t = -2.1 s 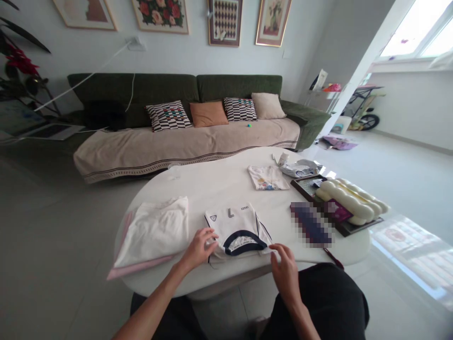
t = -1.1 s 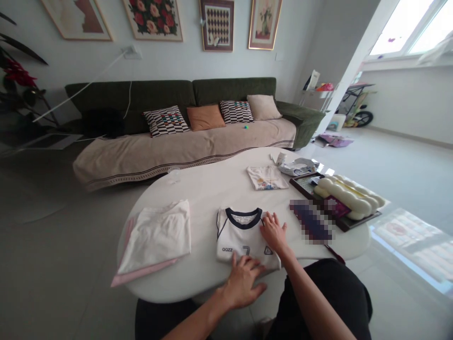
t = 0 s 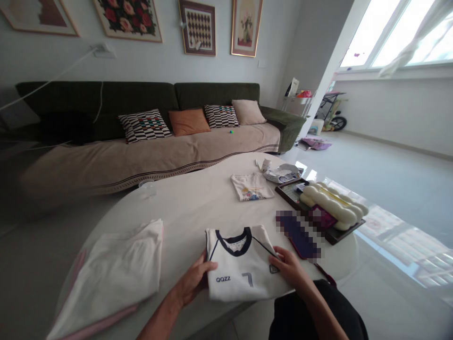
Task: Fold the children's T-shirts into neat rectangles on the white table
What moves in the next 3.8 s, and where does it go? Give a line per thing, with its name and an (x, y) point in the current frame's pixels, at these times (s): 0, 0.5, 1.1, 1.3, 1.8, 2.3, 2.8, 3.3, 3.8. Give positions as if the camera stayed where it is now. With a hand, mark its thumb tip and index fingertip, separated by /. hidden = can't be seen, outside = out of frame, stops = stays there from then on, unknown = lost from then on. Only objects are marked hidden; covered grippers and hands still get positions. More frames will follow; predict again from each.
white jersey with navy collar: (242, 264) (253, 183) (248, 192) stops
white T-shirt with pink print: (113, 277) (113, 277) (113, 277) (118, 273) (105, 281) (130, 287) (155, 243) (144, 233) (182, 239)
left hand: (216, 263)/(220, 245) (233, 196)/(224, 189) (125, 281)/(129, 267) (121, 266)/(127, 254) (137, 267)/(135, 273) outside (62, 166)/(77, 161) outside (52, 164)/(63, 162)
right hand: (268, 255)/(265, 253) (275, 188)/(279, 183) (250, 235)/(251, 222) (249, 238)/(250, 227) (232, 269)/(225, 250) (189, 289)/(189, 291) (230, 216)/(242, 218) (278, 213)/(276, 200) (297, 172)/(294, 168)

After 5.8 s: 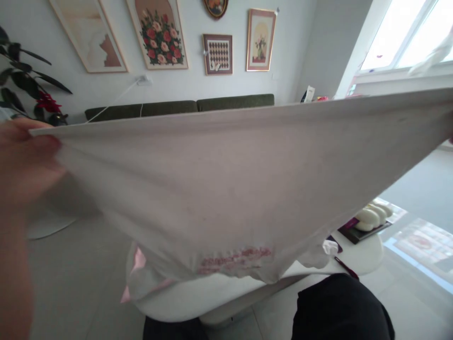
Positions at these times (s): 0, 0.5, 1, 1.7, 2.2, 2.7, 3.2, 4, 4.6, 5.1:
white T-shirt with pink print: hidden (223, 180) (236, 222) (243, 246) (245, 242) (244, 233) (244, 239) (253, 240) stops

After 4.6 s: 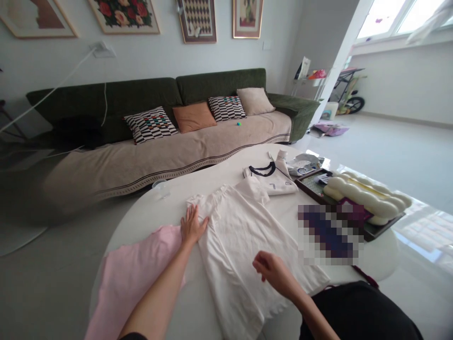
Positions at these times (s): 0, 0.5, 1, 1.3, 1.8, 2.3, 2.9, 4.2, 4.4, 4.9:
white T-shirt with pink print: (253, 253) (252, 252) (252, 252) (252, 252) (254, 251) (257, 249) (255, 245) (250, 239) (249, 239) (253, 248)
right hand: (253, 264)/(254, 269) (216, 216)/(217, 214) (213, 221)/(212, 212) (220, 219)/(223, 206) (261, 189)/(263, 189) (261, 187)/(264, 189) (257, 183)/(256, 179) (239, 181)/(241, 183) (240, 177)/(240, 178) (266, 203)/(270, 209)

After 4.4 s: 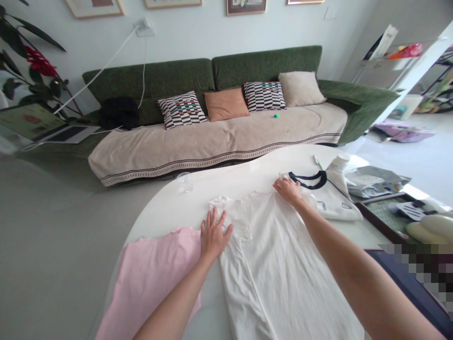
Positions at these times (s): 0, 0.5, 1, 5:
white T-shirt with pink print: (281, 267) (284, 281) (279, 285) (264, 288)
right hand: (277, 185)/(276, 186) (312, 228)/(315, 236) (297, 211)/(295, 210) unknown

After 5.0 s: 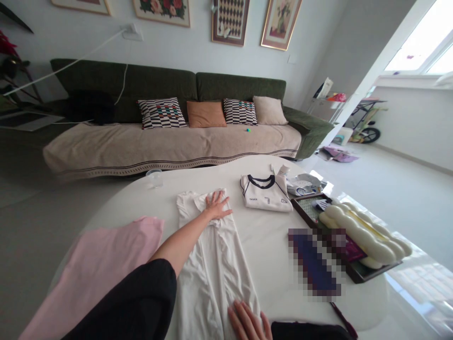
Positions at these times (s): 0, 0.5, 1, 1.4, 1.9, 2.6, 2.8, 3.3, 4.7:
white T-shirt with pink print: (212, 264) (207, 276) (207, 276) (206, 290) (206, 271) (207, 260) (211, 262) (211, 260) (179, 288)
left hand: (232, 212)/(229, 199) (227, 233)/(222, 209) outside/(212, 331) outside (187, 244)/(192, 247) (183, 228)/(180, 221) (183, 229)/(182, 223) (184, 229)/(183, 222) (197, 257)/(200, 242)

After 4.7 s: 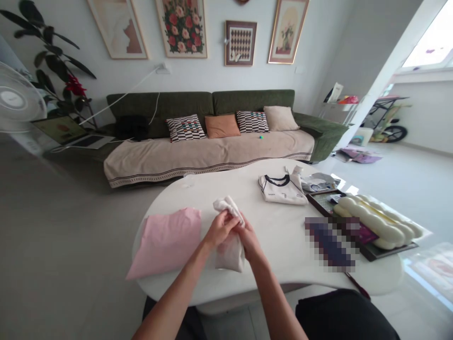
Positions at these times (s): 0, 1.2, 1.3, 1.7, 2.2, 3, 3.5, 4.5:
white T-shirt with pink print: (230, 236) (253, 249) (254, 251) (279, 255) (295, 181) (287, 189) stops
pink T-shirt: (166, 242) (166, 242) (166, 242) (166, 242) (166, 242) (173, 240) (196, 258) (195, 268)
left hand: (238, 219)/(238, 213) (239, 252)/(239, 241) (241, 254)/(241, 240) (256, 246)/(262, 243) (275, 187)/(271, 180) (169, 236)/(163, 229) (183, 253)/(185, 242) (171, 284)/(188, 274)

